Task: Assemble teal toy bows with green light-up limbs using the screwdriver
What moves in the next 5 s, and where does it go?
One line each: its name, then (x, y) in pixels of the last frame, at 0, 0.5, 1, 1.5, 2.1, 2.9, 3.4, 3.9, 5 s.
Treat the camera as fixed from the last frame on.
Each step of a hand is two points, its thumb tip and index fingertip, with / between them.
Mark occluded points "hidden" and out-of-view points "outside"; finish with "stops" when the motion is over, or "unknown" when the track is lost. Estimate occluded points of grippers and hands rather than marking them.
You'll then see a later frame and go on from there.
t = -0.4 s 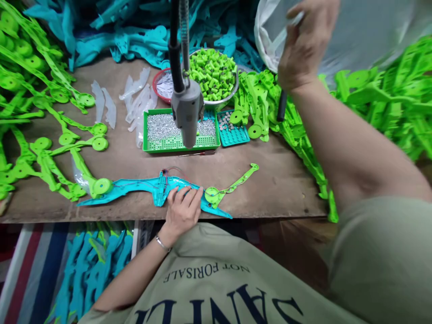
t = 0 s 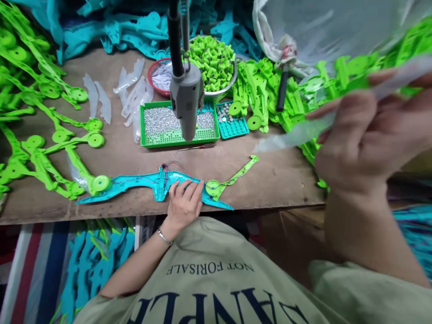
translucent blade insert: (292, 85) (288, 178) (284, 177) (245, 188) (246, 185) (240, 183) stops
left hand: (199, 195)/(205, 181) (200, 194)/(205, 181) (200, 195)/(205, 184) (206, 202)/(213, 187) (223, 205)/(221, 182) (222, 204)/(225, 184) (220, 203)/(227, 190) (218, 199)/(225, 188) (206, 203)/(212, 194)

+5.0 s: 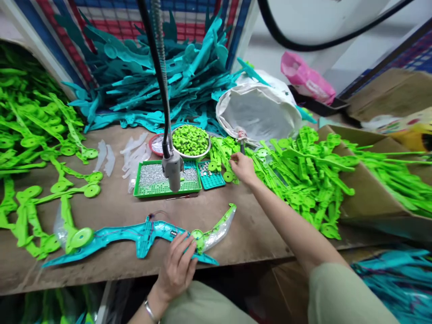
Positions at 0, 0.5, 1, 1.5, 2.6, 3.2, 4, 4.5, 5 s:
green limb cover half: (228, 166) (240, 182) (284, 215) (243, 255) (232, 256) (230, 245) (232, 252) (231, 250) (230, 248)
left hand: (192, 258)/(197, 246) (190, 256)/(197, 246) (173, 259)/(176, 254) (238, 298)/(232, 263) (217, 286)/(220, 267) (216, 269)/(221, 253) (210, 272)/(218, 260) (210, 270)/(218, 258) (209, 268)/(217, 255)
right hand: (230, 163)/(228, 159) (236, 170)/(236, 167) (271, 222)/(292, 212) (232, 259)/(241, 254) (246, 233)/(246, 234) (245, 222)/(245, 222) (218, 226)/(216, 229) stops

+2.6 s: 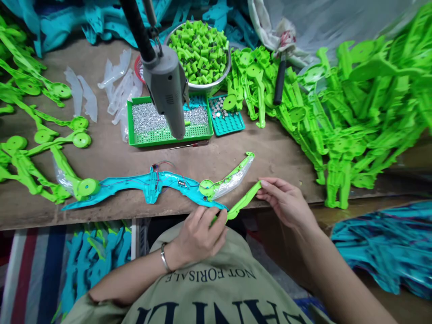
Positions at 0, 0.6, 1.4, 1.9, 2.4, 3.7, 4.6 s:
green limb cover half: (242, 203) (241, 194) (243, 200) (242, 199) (241, 197) (246, 190) (234, 173)
left hand: (224, 228)/(228, 214) (224, 215)/(230, 202) (217, 217)/(226, 208) (218, 215)/(227, 206) (217, 214)/(226, 204) (231, 212)/(235, 198) (221, 189)/(226, 176)
right hand: (261, 183)/(259, 182) (264, 171)/(260, 170) (227, 175)/(224, 178) (226, 175)/(224, 180) (229, 173)/(224, 180) (265, 167)/(265, 166) (247, 154)/(250, 150)

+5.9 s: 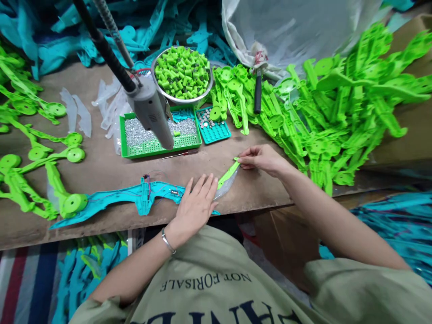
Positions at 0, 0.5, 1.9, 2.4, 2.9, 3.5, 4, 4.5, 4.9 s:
teal toy bow body: (144, 194) (144, 194) (147, 199) (147, 197) (145, 199) (147, 188) (142, 191) (140, 193) (136, 197)
translucent blade insert: (228, 184) (228, 184) (231, 184) (226, 182) (223, 181) (214, 171) (214, 173) (214, 176) (214, 181)
green limb cover half: (225, 177) (227, 179) (227, 178) (221, 176) (218, 178) (206, 166) (208, 167) (208, 170) (209, 174)
left hand: (215, 201)/(218, 180) (216, 203)/(218, 183) (202, 205)/(198, 198) (200, 207)/(196, 190) (195, 207)/(194, 193) (189, 179)/(188, 182) (186, 181)/(187, 185) (185, 184)/(187, 187) (185, 188)/(183, 191)
right hand: (232, 163)/(239, 159) (236, 160)/(241, 161) (214, 187)/(219, 179) (194, 209)/(197, 199) (209, 182)/(209, 182) (228, 174)/(211, 180) (229, 176)/(214, 181) stops

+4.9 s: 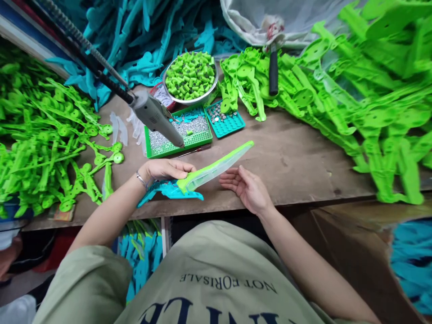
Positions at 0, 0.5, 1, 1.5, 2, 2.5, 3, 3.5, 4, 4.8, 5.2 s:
translucent blade insert: (219, 171) (219, 169) (221, 176) (226, 177) (223, 176) stops
green limb cover half: (215, 165) (214, 163) (214, 172) (220, 173) (213, 173) stops
gray electric screwdriver: (155, 115) (155, 115) (155, 115) (155, 115) (157, 115) (168, 102) (170, 110) (170, 113) (145, 148) (157, 125) (162, 115)
left hand: (188, 177)/(192, 182) (188, 175)/(192, 180) (194, 183)/(197, 186) (202, 188)/(204, 184) (186, 198)/(190, 194) (202, 198)/(200, 186) (201, 198)/(199, 186) (195, 195)/(197, 186) (200, 196)/(201, 186) stops
right hand: (239, 166)/(226, 173) (238, 165)/(226, 172) (242, 160)/(231, 167) (233, 139)/(239, 131) (165, 140)/(163, 116) (166, 119)/(169, 101) (165, 122)/(171, 116) (167, 126)/(173, 121) (161, 151)/(165, 144) unknown

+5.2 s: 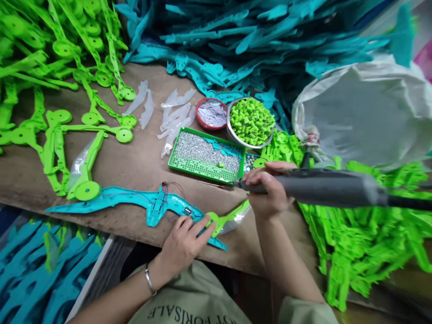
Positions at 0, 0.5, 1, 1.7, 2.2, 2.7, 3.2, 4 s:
gray electric screwdriver: (317, 187) (277, 165) (269, 160) (336, 235) (299, 215) (288, 166) (276, 159) (339, 203)
right hand: (263, 177)/(269, 170) (241, 156)/(246, 153) (236, 154)/(239, 153) (274, 215)/(279, 208) (253, 212)/(255, 207) (253, 157)/(253, 156) (241, 155)/(245, 153) (292, 186)/(297, 184)

